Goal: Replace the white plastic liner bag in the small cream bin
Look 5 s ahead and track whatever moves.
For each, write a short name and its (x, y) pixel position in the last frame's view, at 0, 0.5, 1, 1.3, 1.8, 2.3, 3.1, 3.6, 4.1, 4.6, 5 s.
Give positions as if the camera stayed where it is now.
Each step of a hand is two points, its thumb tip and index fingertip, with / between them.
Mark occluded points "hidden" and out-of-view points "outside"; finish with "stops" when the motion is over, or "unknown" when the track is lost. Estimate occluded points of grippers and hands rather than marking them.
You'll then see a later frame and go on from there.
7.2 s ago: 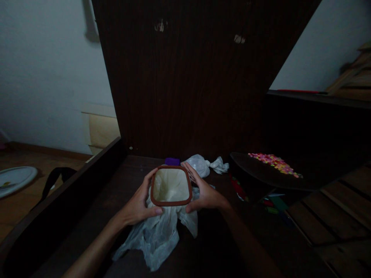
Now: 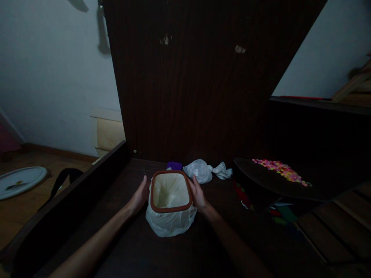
small cream bin: (171, 201) (169, 204) (154, 185) (147, 165) (150, 158) stops
brown bin rim ring: (171, 191) (169, 193) (153, 176) (146, 157) (149, 150) stops
loose white plastic liner bag: (170, 215) (171, 219) (157, 196) (149, 173) (152, 165) (148, 164) stops
left hand: (148, 177)/(163, 183) (157, 231)/(164, 184) (146, 203)/(147, 172) (144, 179)/(140, 157) (146, 169)/(143, 151) (143, 167)/(131, 148) (165, 204)/(170, 194) (168, 213)/(175, 194) (166, 217)/(175, 196) (167, 217)/(175, 197) unknown

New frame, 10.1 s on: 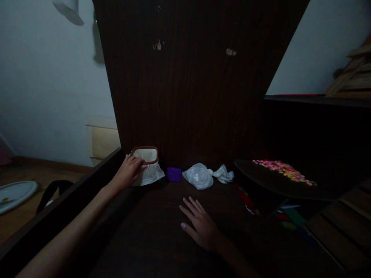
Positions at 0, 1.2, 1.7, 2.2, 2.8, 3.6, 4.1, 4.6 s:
small cream bin: (146, 164) (170, 210) (169, 208) (170, 210) (170, 210) (169, 206) stops
brown bin rim ring: (144, 155) (171, 197) (169, 197) (171, 187) (218, 200) (212, 216) hidden hidden
loose white plastic liner bag: (148, 172) (173, 238) (176, 230) (177, 229) (176, 228) (173, 224) (166, 212) (151, 206)
left hand: (145, 166)/(144, 167) (173, 225)/(169, 191) (171, 227)/(164, 185) (169, 228)/(165, 190) (157, 243)/(152, 182) (139, 237)/(143, 232) (137, 224)/(138, 220) (139, 228)/(136, 225)
right hand: (181, 226)/(178, 207) (175, 230)/(175, 219) (171, 224)/(169, 223) (177, 195)/(177, 198) (225, 215)/(223, 218) (203, 248)/(195, 240) (198, 238)/(204, 215) (205, 218)/(213, 191)

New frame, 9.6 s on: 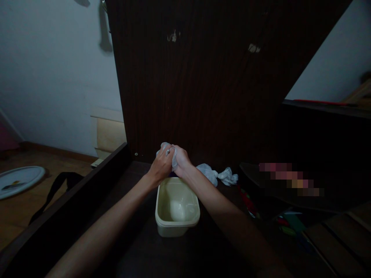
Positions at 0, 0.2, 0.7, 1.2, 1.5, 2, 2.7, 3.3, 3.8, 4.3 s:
small cream bin: (177, 207) (177, 207) (177, 207) (177, 207) (177, 207) (177, 207) (177, 207) (177, 215) stops
loose white plastic liner bag: (170, 155) (172, 155) (159, 149) (144, 165) (149, 166) (148, 164) (151, 167) (147, 168) stops
knotted filled white plastic bag: (211, 175) (211, 175) (211, 175) (211, 175) (209, 173) (208, 174) hidden (182, 205) (177, 211) (181, 210)
left hand: (173, 154)/(176, 155) (174, 157)/(178, 156) (162, 152)/(159, 139) (150, 167)/(148, 159) (155, 169)/(145, 159) (144, 165)/(141, 160) (148, 163)/(147, 157) (168, 208)/(165, 178) (172, 199)/(174, 187) (173, 195)/(182, 191)
right hand: (169, 143)/(170, 147) (170, 144)/(172, 147) (181, 142)/(172, 148) (226, 160)/(221, 164) (216, 173)/(217, 172) (213, 173)/(216, 176) (230, 147)/(231, 149) (194, 171)/(195, 169) (182, 189)/(176, 187) (179, 178)/(182, 175)

